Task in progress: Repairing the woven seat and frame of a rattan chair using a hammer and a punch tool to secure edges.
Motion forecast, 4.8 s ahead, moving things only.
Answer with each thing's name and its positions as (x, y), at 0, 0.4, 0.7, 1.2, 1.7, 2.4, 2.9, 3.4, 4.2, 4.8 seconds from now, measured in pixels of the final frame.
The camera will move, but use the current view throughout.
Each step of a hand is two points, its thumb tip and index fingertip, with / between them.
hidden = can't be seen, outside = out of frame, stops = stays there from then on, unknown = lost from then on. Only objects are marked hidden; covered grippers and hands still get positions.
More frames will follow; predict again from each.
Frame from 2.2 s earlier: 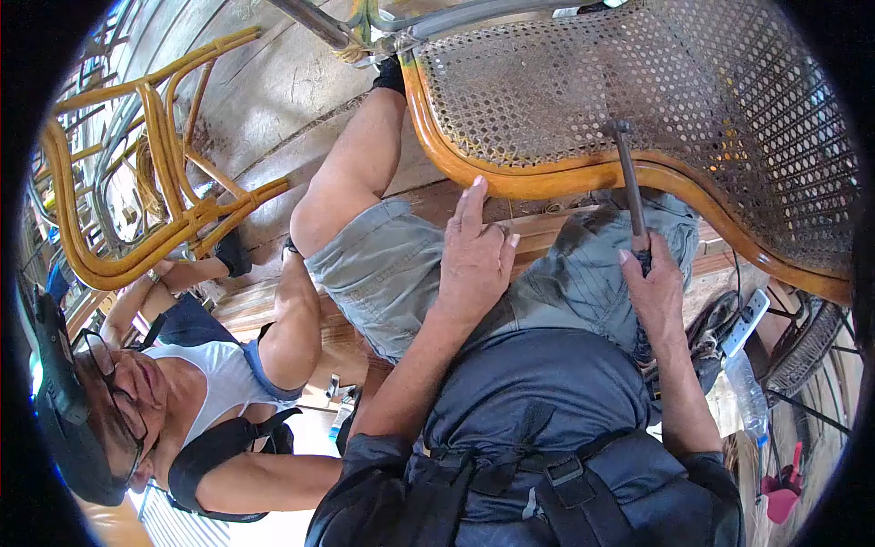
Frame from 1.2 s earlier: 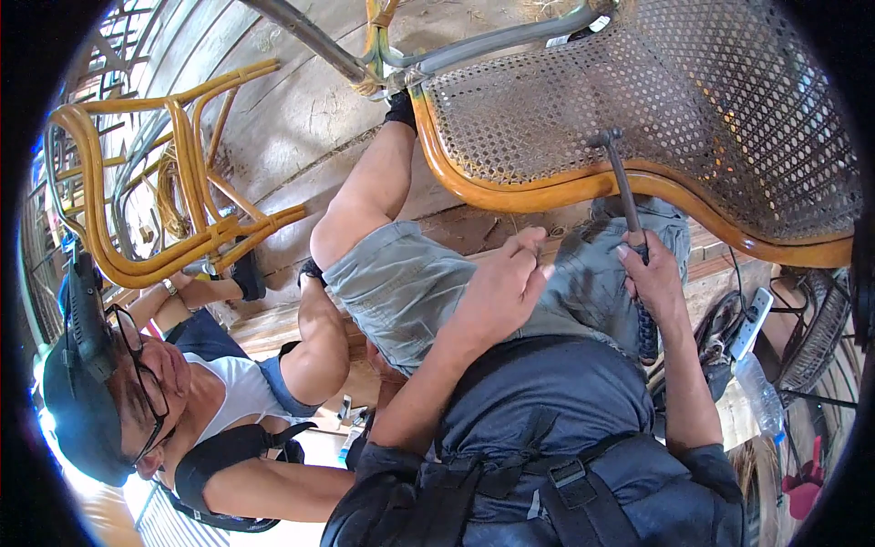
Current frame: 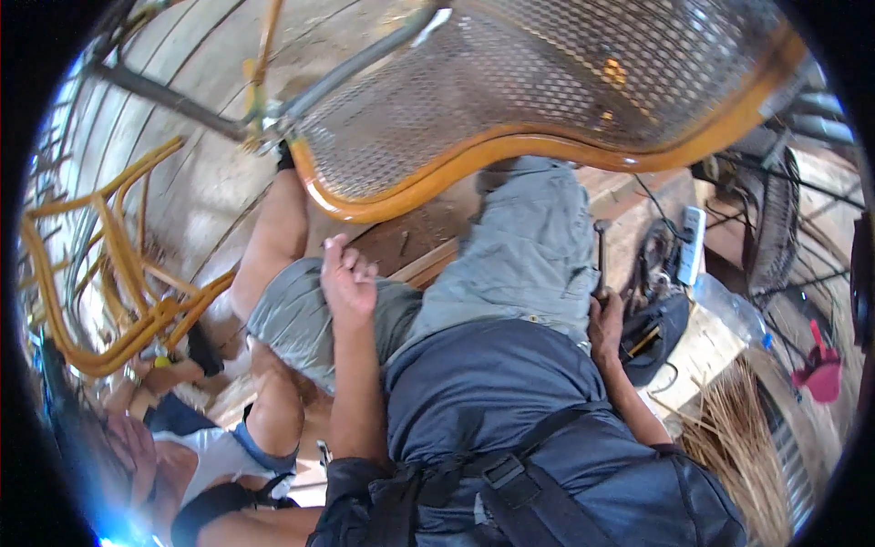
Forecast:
ball-peen hammer: (602, 280) (589, 286) (585, 308) hidden hidden hidden hidden hidden hidden hidden
small metal punch: (358, 278) (348, 274) hidden hidden hidden hidden hidden (395, 252) (404, 246) (416, 249)
short thin rattan strip: hidden hidden hidden hidden hidden hidden (392, 250) (408, 229) (418, 220) (427, 232)
left hand: (332, 240)/(341, 240) (322, 241)/(332, 243) (335, 237)/(346, 240) (284, 294)/(298, 291) (252, 321)/(274, 316) (255, 312)/(275, 309) (371, 253)/(383, 251) (405, 252)/(416, 256) (413, 247)/(420, 229) (423, 249)/(430, 245)
right hand: (594, 299)/(602, 295) (593, 291)/(597, 287) (585, 252)/(579, 249) (431, 237)/(437, 238) (408, 243)/(410, 245) (396, 256)/(395, 255) (404, 236)/(403, 238) (416, 209)/(407, 208) (426, 210)/(418, 198) (425, 232)/(422, 221)

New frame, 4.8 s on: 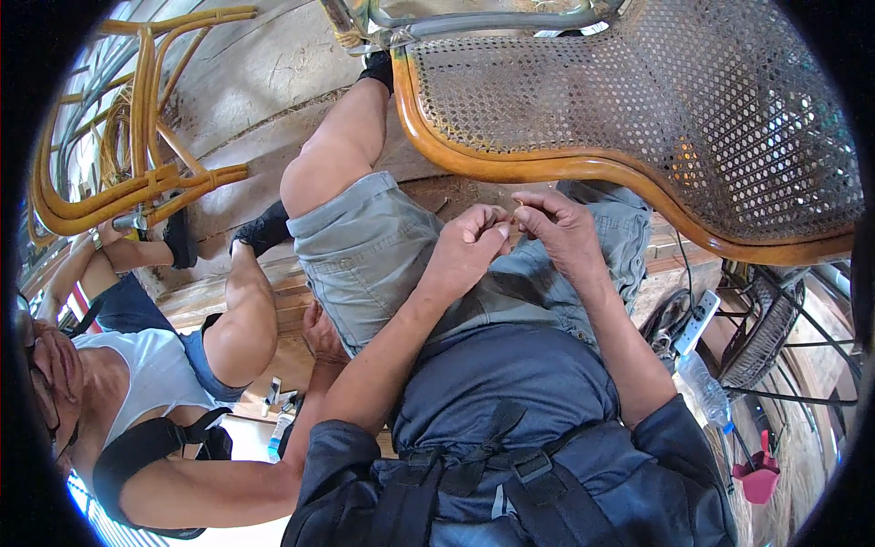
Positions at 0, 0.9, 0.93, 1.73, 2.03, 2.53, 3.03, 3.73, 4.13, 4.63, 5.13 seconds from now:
small metal punch: (495, 224) (482, 205) (482, 205) (483, 188) (484, 217) (473, 222) (477, 221) (482, 221) hidden hidden hidden
short thin rattan strip: (515, 213) (507, 191) (507, 190) (504, 166) (509, 204) (503, 206) (503, 205) (505, 201) (486, 198) (494, 197) (471, 187)
left hand: (504, 228)/(510, 227) (493, 211)/(490, 215) (491, 209)/(489, 214) (495, 190)/(495, 202) (499, 216)/(497, 214) (491, 217)/(493, 224) (494, 220)/(496, 228) (493, 220)/(497, 211) (480, 216)/(488, 192) (485, 222)/(491, 195) (467, 207)/(470, 197)
right hand: (517, 213)/(513, 201) (518, 180)/(517, 177) (518, 176)/(517, 173) (514, 151)/(514, 143) (518, 194)/(518, 185) (515, 205)/(514, 201) (514, 203)/(516, 197) (513, 197)/(514, 183) (512, 186)/(506, 156) (505, 200)/(507, 184) (513, 186)/(515, 171)

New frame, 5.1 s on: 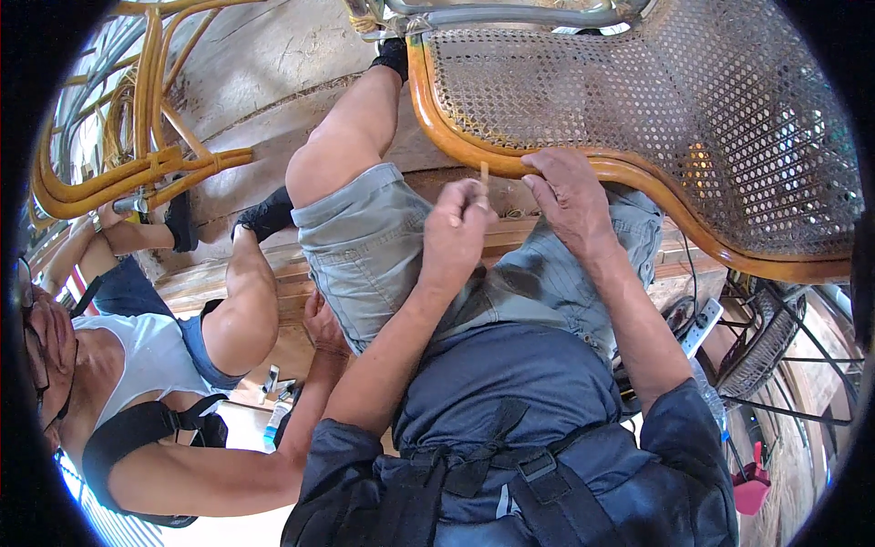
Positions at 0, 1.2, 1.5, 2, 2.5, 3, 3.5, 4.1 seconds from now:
small metal punch: hidden hidden hidden (503, 231) (513, 234) (520, 238) (522, 235) (508, 230)
short thin rattan strip: (484, 181) (471, 182) (490, 217) hidden hidden hidden hidden hidden
left hand: (479, 201)/(482, 191) (470, 200)/(471, 198) (483, 227)/(476, 219) (504, 236)/(491, 238) (512, 240)/(502, 244) (519, 242)/(509, 246) (520, 238)/(511, 246) (512, 238)/(500, 239)
right hand: (528, 182)/(530, 167) (473, 126)/(494, 119) (465, 105)/(471, 96) (482, 124)/(452, 118) (491, 119)/(461, 111) (483, 103)/(449, 94) (485, 106)/(453, 102) (612, 114)/(607, 95)

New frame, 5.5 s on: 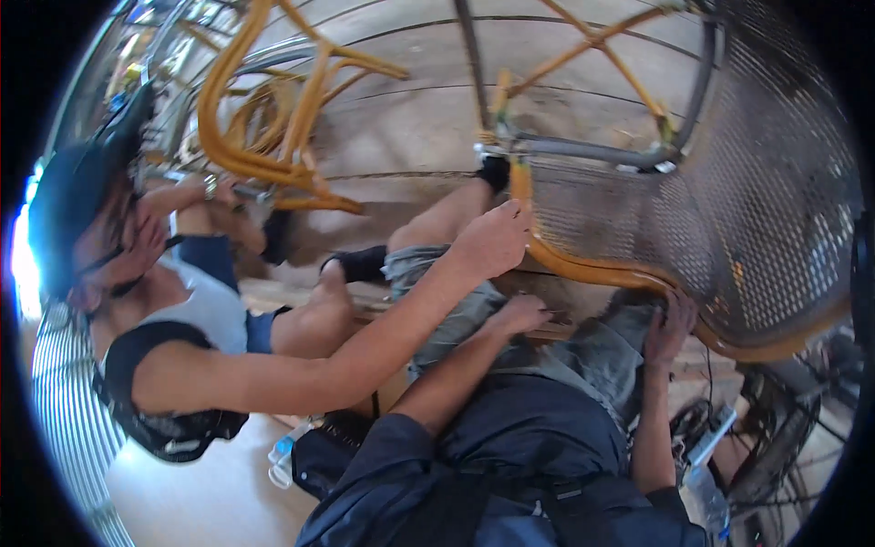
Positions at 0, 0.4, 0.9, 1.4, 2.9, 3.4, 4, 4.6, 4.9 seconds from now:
right hand: (663, 311)/(672, 291) (600, 285)/(593, 266) (630, 292)/(634, 277) (634, 286)/(635, 272) (495, 461)/(467, 433) (487, 457)/(465, 440) stops

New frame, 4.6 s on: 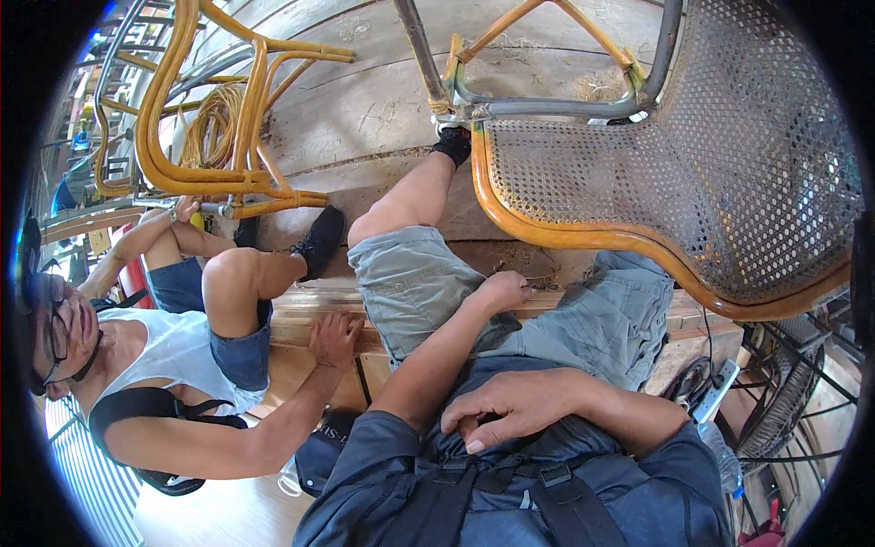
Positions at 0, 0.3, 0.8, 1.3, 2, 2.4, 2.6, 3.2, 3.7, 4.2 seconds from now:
small metal punch: (529, 286) (525, 284) hidden hidden hidden hidden (513, 251) (483, 234) (500, 239) (502, 241)
left hand: (531, 294)/(519, 296) (528, 292)/(514, 293) (495, 249)/(492, 268) (488, 232)/(494, 251) (492, 236)/(499, 257) (532, 246)/(528, 266) (525, 252)/(524, 272) (492, 233)/(500, 251) (510, 235)/(514, 256) (513, 240)/(514, 259)
right hand: (470, 450)/(450, 433) (470, 451)/(449, 433) (472, 449)/(448, 431) (504, 478)/(472, 454) (630, 487)/(586, 461) (662, 326)/(659, 322) (652, 339)/(655, 336) (646, 369)/(648, 363) stops

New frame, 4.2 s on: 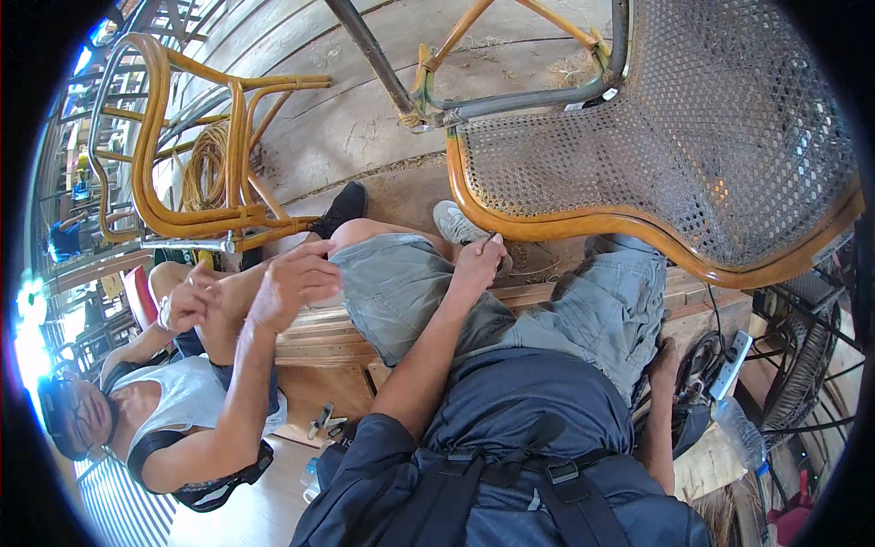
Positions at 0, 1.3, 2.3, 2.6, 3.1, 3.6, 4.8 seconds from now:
ball-peen hammer: (644, 383) (614, 312) (614, 283) (600, 217) (567, 208) (590, 203) (632, 233)
small metal punch: (487, 241) (474, 203) (495, 197) (503, 197) (517, 200) (501, 190) (521, 191)
left hand: (498, 239)/(502, 257) (489, 204)/(486, 204) (514, 202)/(510, 201) (522, 205)/(518, 202) (527, 210)/(525, 202) (518, 199)/(514, 197) (537, 203)/(532, 202)
right hand: (653, 346)/(661, 347) (601, 357)/(606, 344) (604, 315)/(602, 322) (602, 283)/(606, 274) (592, 291)/(606, 264) (606, 278)/(621, 269) (611, 283)/(625, 274)

